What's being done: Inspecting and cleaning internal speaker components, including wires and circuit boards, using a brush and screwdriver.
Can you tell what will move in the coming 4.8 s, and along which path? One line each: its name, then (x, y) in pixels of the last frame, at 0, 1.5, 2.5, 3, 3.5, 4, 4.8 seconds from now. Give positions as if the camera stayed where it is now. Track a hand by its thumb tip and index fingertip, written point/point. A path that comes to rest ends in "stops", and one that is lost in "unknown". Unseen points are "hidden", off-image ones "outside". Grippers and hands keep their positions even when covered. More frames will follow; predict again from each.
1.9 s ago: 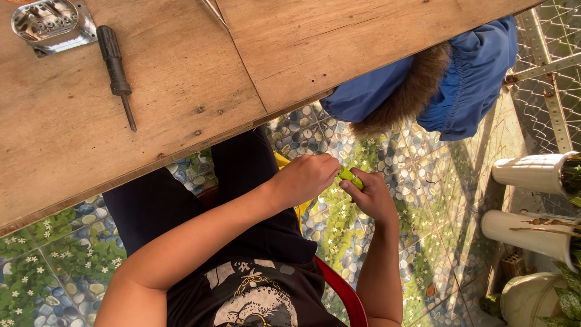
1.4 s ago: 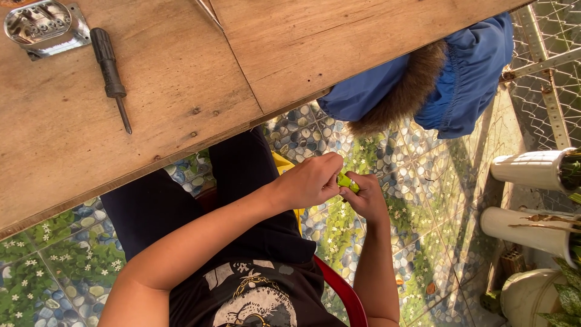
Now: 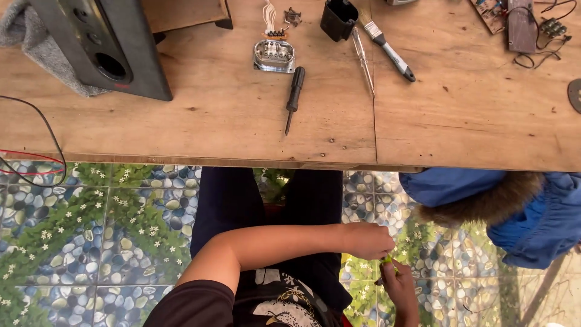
lime green candy packet: (388, 262) (377, 260) (414, 228) (409, 232) (400, 235) stops
left hand: (384, 249)/(371, 251) (371, 252)/(371, 251) (405, 218)/(406, 221) (401, 228)/(392, 221) (391, 223)/(392, 223) (401, 219)/(398, 225) (395, 225)/(400, 225)
right hand: (387, 262)/(386, 281) (377, 252)/(375, 268) (401, 227)/(403, 220) (396, 230)/(399, 228) (390, 234)/(393, 227) (391, 231)/(403, 222) (391, 233)/(405, 232)

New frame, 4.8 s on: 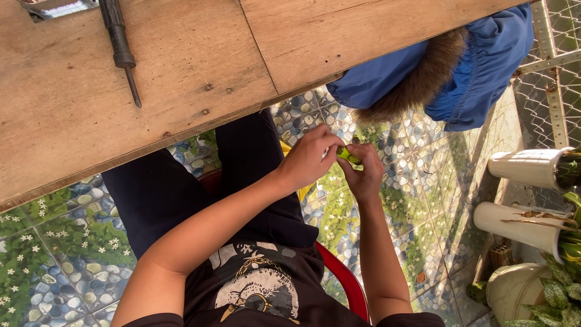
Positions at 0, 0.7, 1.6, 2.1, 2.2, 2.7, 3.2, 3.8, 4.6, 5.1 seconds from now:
lime green candy packet: (348, 153) (349, 160) (338, 163) hidden hidden hidden hidden hidden hidden hidden
yellow plastic bag: (303, 191) (303, 191) (303, 191) (305, 182) (300, 179) (294, 177) (299, 180) (303, 191) (293, 204) hidden
left hand: (335, 148)/(340, 146) (320, 130)/(320, 133) (342, 155)/(334, 162) (309, 157)/(303, 159) (299, 176)/(297, 175) (307, 171)/(303, 178) (314, 173)/(310, 179) (313, 172)/(310, 179) (303, 168)/(306, 165) (177, 179)/(190, 153)
right hand: (336, 155)/(349, 149) (342, 157)/(348, 151) (334, 165)/(343, 150) (294, 199)/(293, 202) (296, 201)/(293, 203) (311, 198)/(312, 186) (303, 199)/(305, 190) (289, 184)/(298, 171) (310, 194)/(307, 182) (207, 186)/(205, 174)

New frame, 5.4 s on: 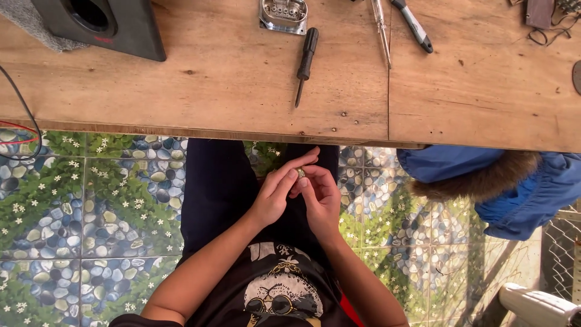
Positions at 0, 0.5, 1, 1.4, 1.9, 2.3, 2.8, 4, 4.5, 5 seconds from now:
small round green candy: (300, 173) (289, 171) (260, 169) (258, 168) (253, 172) (263, 183) (269, 183) (266, 177) (276, 170) (272, 165)
clear candy wrapper: (300, 172) (289, 170) (260, 168) (258, 167) (253, 171) (263, 182) (269, 182) (266, 177) (275, 171) (271, 165)
left hand: (298, 168)/(315, 153) (285, 169)/(291, 159) (257, 172)/(258, 165) (256, 173)/(256, 170) (254, 171)/(248, 177) (260, 185)/(253, 188) (266, 182)/(265, 183) (257, 177)/(255, 183) (258, 170)/(259, 178) (261, 166)/(266, 167)
right hand: (303, 179)/(304, 169) (293, 178)/(291, 166) (261, 173)/(257, 170) (259, 175)/(259, 172) (254, 177)/(253, 174) (259, 189)/(262, 186) (267, 190)/(271, 182) (264, 184)/(266, 172) (280, 171)/(269, 167) (280, 167)/(275, 159)

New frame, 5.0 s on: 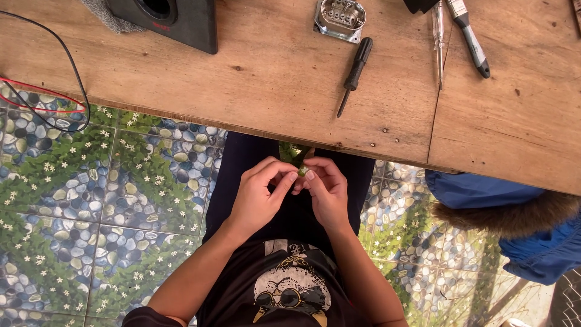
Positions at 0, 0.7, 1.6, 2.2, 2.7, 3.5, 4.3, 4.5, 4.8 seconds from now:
small round green candy: (303, 171) (303, 182) (308, 181) (308, 173) (302, 176) (291, 179) hidden hidden hidden
clear candy wrapper: (302, 170) (303, 180) (309, 180) (308, 171) (307, 172) (305, 174) (291, 169) (290, 172) (287, 177)
left hand: (294, 171)/(299, 173) (299, 177)/(298, 182) (309, 185)/(312, 171) (304, 177)/(309, 173) (301, 176)/(311, 172) (293, 186)/(284, 155) (290, 322)/(384, 286) (270, 320)/(378, 282) (274, 205)/(280, 193)
right hand: (309, 172)/(305, 163) (308, 178)/(302, 177) (316, 181)/(310, 178) (317, 177)/(312, 178) (311, 178)/(308, 182) (311, 176)/(309, 179) (297, 170)/(297, 176) (297, 172)/(296, 177) (292, 176)/(293, 181)

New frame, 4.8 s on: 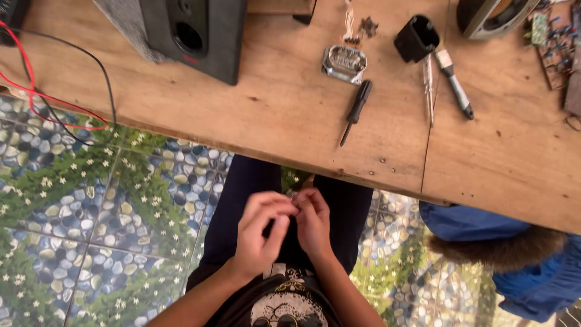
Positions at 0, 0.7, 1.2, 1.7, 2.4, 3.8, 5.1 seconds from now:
left hand: (284, 219)/(289, 209) (202, 186)/(210, 193) (9, 116)/outside (18, 86)/(17, 93) (18, 120)/(24, 97) (6, 116)/(10, 99) (289, 229)/(285, 211)
right hand: (297, 197)/(298, 202) (274, 201)/(261, 200) (293, 200)/(281, 197) (292, 201)/(281, 200) (292, 201)/(282, 199) (298, 199)/(284, 199) (362, 94)/(392, 63)

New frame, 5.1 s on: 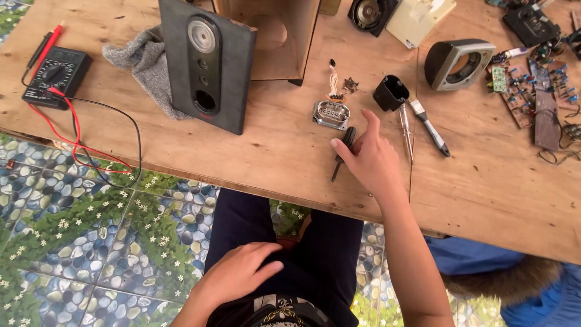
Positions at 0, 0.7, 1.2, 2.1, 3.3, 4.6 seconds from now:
black screwdriver: (342, 153) (373, 155) (367, 155) (435, 95) (390, 107) (361, 127)
silver oval speaker faceplate: (331, 114) (331, 114) (339, 122) (365, 99) (356, 102) (331, 104)
left hand: (280, 263)/(278, 246) (356, 134)/(338, 102) (343, 135)/(338, 107) (377, 113)/(368, 86) (368, 110)/(359, 86) (341, 116)/(326, 90)
right hand: (338, 142)/(363, 117) (377, 146)/(381, 125) (366, 142)/(371, 125) (457, 87)/(478, 81) (391, 110)/(427, 102) (353, 115)/(360, 99)

